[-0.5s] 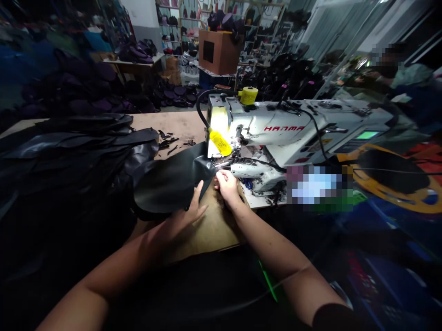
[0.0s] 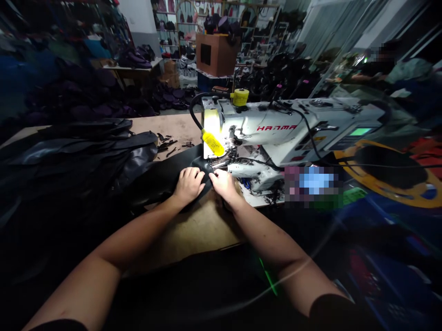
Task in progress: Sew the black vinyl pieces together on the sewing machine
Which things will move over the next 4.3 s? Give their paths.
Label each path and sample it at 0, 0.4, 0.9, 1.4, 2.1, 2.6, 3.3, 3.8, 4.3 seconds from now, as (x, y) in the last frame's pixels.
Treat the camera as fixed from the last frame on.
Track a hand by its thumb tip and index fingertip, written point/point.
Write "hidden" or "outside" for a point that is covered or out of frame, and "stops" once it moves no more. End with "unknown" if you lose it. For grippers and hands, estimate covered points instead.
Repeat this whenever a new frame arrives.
black vinyl pouch piece: (169, 180) (172, 182) (174, 181) (174, 180) (173, 178) (179, 182) (187, 175) (183, 174) (187, 171)
left hand: (203, 182)/(202, 175) (199, 177)/(201, 176) (206, 174)/(197, 175) (203, 176)/(205, 177) (212, 175)/(211, 174) (211, 178)/(211, 174) (213, 186)/(214, 188) (205, 181)/(203, 183) (216, 186)/(213, 187)
right hand: (212, 175)/(211, 178) (211, 174)/(210, 179) (210, 174)/(214, 182) (210, 173)/(213, 181) (210, 176)/(208, 178) (213, 175)/(210, 179) (215, 182)/(214, 186) (211, 185)/(210, 190) (217, 191)/(216, 195)

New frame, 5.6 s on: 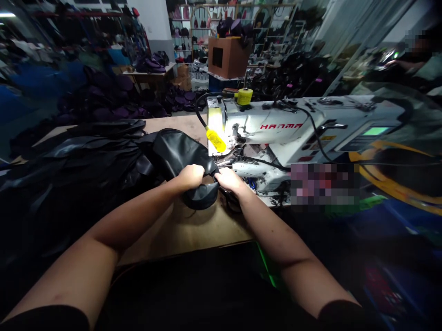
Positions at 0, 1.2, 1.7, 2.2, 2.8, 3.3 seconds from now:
black vinyl pouch piece: (181, 161) (176, 165) (175, 168) (173, 167) (176, 166) (176, 152)
left hand: (203, 175)/(201, 176) (215, 175)/(212, 177) (216, 175)/(214, 176) (210, 182)/(205, 182) (209, 172)/(207, 171) (213, 175)/(207, 174)

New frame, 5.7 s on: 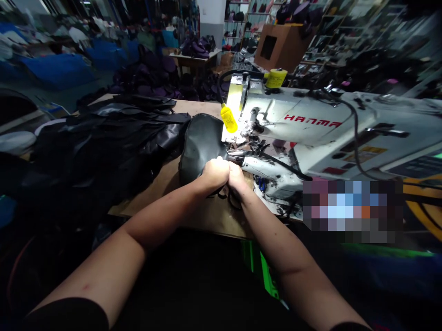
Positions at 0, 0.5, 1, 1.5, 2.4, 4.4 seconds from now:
black vinyl pouch piece: (202, 147) (201, 151) (201, 153) (202, 151) (203, 137) (179, 144)
left hand: (225, 168)/(224, 169) (213, 185)/(217, 177) (214, 183)/(215, 183) (213, 182)/(217, 179) (220, 164)/(222, 163) (222, 156)/(223, 156)
right hand: (224, 166)/(223, 171) (222, 170)/(222, 175) (216, 183)/(214, 188) (218, 182)/(219, 190) (226, 162)/(228, 167) unknown

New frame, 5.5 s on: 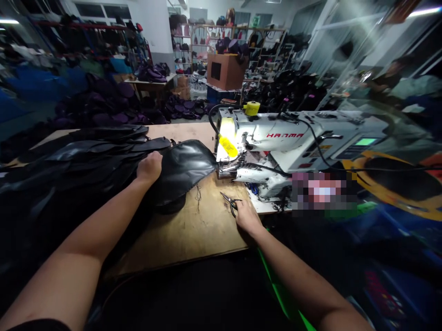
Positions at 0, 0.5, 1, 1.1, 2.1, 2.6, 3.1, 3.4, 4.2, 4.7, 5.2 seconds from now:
black vinyl pouch piece: (181, 173) (178, 179) (155, 217) (156, 177) hidden hidden hidden hidden hidden hidden hidden
black-handled scissors: (230, 202) (226, 198) (221, 207) (221, 209) (220, 202) (224, 210) (231, 215) stops
long black vinyl gusset strip: hidden hidden hidden hidden hidden (120, 313) (149, 230) (182, 227) (176, 225) (190, 231) (190, 204)
left hand: (161, 157)/(159, 158) (157, 167)/(155, 170) (149, 172)/(141, 176) (148, 146)/(144, 150) outside (112, 304)/(117, 311) (99, 202)/(112, 196) (157, 206)/(159, 195) (150, 254)/(147, 254) (171, 216)/(174, 195) (191, 191)/(193, 187)
right hand: (240, 212)/(235, 203) (221, 199)/(221, 196) (221, 209)/(219, 202) (226, 215)/(221, 207) (223, 208)/(223, 207) (226, 215)/(227, 209) (175, 250)/(172, 222) (201, 221)/(202, 197) (188, 258)/(196, 253) (221, 261)/(209, 275) (199, 219)/(204, 193)

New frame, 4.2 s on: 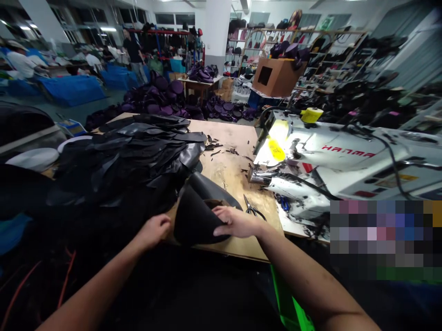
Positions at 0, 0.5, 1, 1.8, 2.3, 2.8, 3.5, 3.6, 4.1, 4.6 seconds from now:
long black vinyl gusset strip: (204, 210) (216, 220) (222, 194) (229, 197) (222, 204) (214, 217) (204, 234) (209, 239) (225, 242) (215, 244)
rounded black vinyl panel: hidden hidden hidden hidden (342, 296) (238, 193) (223, 190) (227, 192) (233, 195) (231, 205)
left hand: (176, 227)/(173, 226) (200, 201)/(205, 183) (226, 183)/(228, 180) (246, 180)/(240, 186) (242, 176)/(244, 169) unknown
right hand: (214, 239)/(220, 239) (242, 257)/(229, 264) (228, 210)/(238, 188) (340, 274)/(351, 272) (370, 290)/(362, 291) (222, 202)/(217, 183) (230, 192)/(230, 189) (235, 194)/(235, 194) (244, 207)/(239, 196) (240, 214)/(238, 209)

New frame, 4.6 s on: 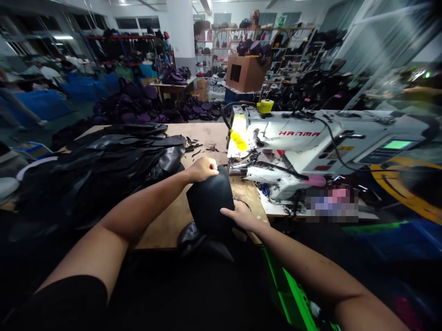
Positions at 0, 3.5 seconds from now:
long black vinyl gusset strip: (200, 241) (209, 222)
rounded black vinyl panel: (211, 200) (220, 173)
left hand: (217, 173)/(214, 174) (229, 184)/(229, 187)
right hand: (221, 207)/(220, 203) (237, 190)/(235, 193)

